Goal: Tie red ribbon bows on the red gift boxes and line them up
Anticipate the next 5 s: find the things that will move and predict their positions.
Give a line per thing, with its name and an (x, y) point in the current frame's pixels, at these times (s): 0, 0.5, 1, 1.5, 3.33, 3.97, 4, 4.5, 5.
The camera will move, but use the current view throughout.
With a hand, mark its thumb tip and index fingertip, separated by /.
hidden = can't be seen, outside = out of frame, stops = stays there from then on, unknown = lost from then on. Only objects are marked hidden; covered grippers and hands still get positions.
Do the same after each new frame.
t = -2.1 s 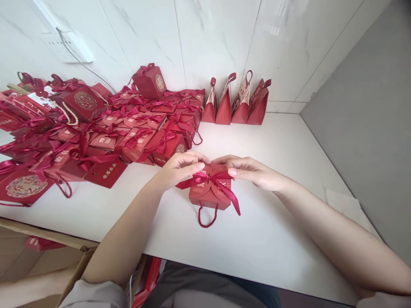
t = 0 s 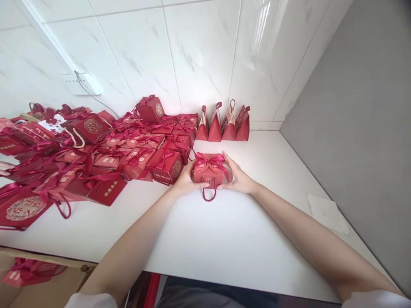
red gift box with ribbon bow and white label: (211, 170) (212, 157) (219, 156) (211, 159) (212, 156) (209, 157) (209, 158) (212, 149) (208, 160)
right hand: (218, 187)/(224, 151) (222, 162)/(220, 152) (227, 157)/(223, 149) (219, 166)/(220, 148) (221, 166)/(223, 147) (222, 168)/(224, 149) (221, 168)/(224, 149) (228, 161)/(228, 148) (233, 156)/(234, 145)

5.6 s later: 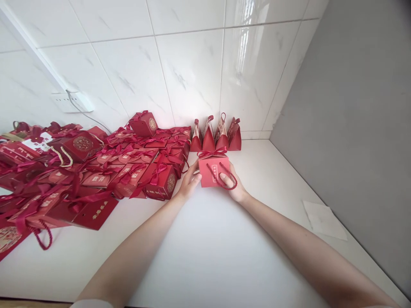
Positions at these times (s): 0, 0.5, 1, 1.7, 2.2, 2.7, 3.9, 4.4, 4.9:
red gift box with ribbon bow and white label: (215, 170) (217, 168) (206, 171) (207, 174) (208, 174) (206, 175) (205, 176) (205, 174) (205, 172)
left hand: (201, 175)/(201, 159) (201, 173)/(202, 165) (195, 171)/(195, 159) (198, 169)/(199, 162) (195, 172)/(198, 164) outside (4, 240)/outside unknown
right hand: (221, 173)/(223, 156) (219, 176)/(234, 154) (214, 181)/(217, 164) (217, 177)/(219, 160) (211, 186)/(221, 158) (211, 187)/(218, 160) (211, 187)/(217, 162) (209, 186)/(216, 161) (212, 184)/(219, 159)

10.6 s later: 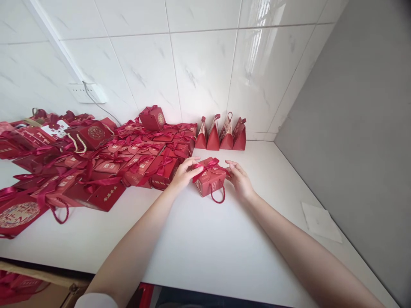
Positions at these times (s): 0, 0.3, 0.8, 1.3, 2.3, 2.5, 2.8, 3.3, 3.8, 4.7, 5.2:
red gift box with ribbon bow and white label: (209, 177) (206, 180) (202, 185) (204, 183) (200, 191) (200, 190) (202, 191) (206, 192) (207, 192) (211, 183) (217, 178)
left hand: (202, 167)/(200, 169) (197, 161)/(198, 171) (202, 169)/(198, 176) unknown
right hand: (231, 165)/(225, 162) (221, 176)/(222, 176) (226, 201)/(229, 210) (186, 189)/(183, 190) (211, 233)/(205, 234) (216, 183)/(213, 187) (213, 175)/(214, 181) (212, 168)/(210, 178) (218, 165)/(221, 182) (217, 200)/(222, 164) (218, 191)/(229, 163)

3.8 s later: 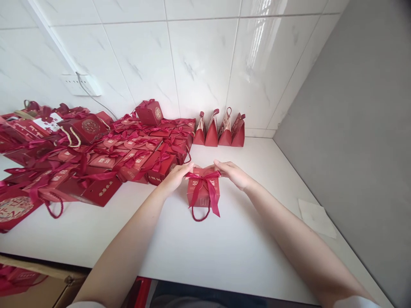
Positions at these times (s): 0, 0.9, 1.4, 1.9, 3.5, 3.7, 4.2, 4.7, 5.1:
red gift box with ribbon bow and white label: (204, 187) (208, 179) (214, 174) (210, 163) (212, 174) (212, 174) (214, 176) (212, 178) (214, 172)
left hand: (194, 162)/(203, 171) (199, 193)/(200, 161) (199, 180)/(201, 160) (207, 175)/(202, 157) (206, 190)/(204, 161) (205, 195)/(207, 164) (206, 196)/(205, 166) (209, 187)/(202, 162) (200, 179)/(194, 166)
right hand: (215, 160)/(217, 178) (213, 196)/(219, 160) (215, 187)/(226, 159) (216, 178)/(229, 158) (244, 166)/(241, 159) (241, 164)/(238, 155) (219, 190)/(224, 157) (217, 196)/(236, 163) (221, 188)/(223, 174)

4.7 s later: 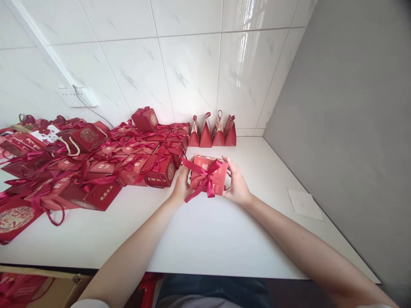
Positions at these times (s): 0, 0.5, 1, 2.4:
left hand: (206, 182)/(198, 161) (196, 176)/(190, 165) (206, 182)/(196, 158) unknown
right hand: (214, 191)/(228, 158) (217, 184)/(218, 171) (216, 180)/(225, 155) (230, 164)/(230, 159)

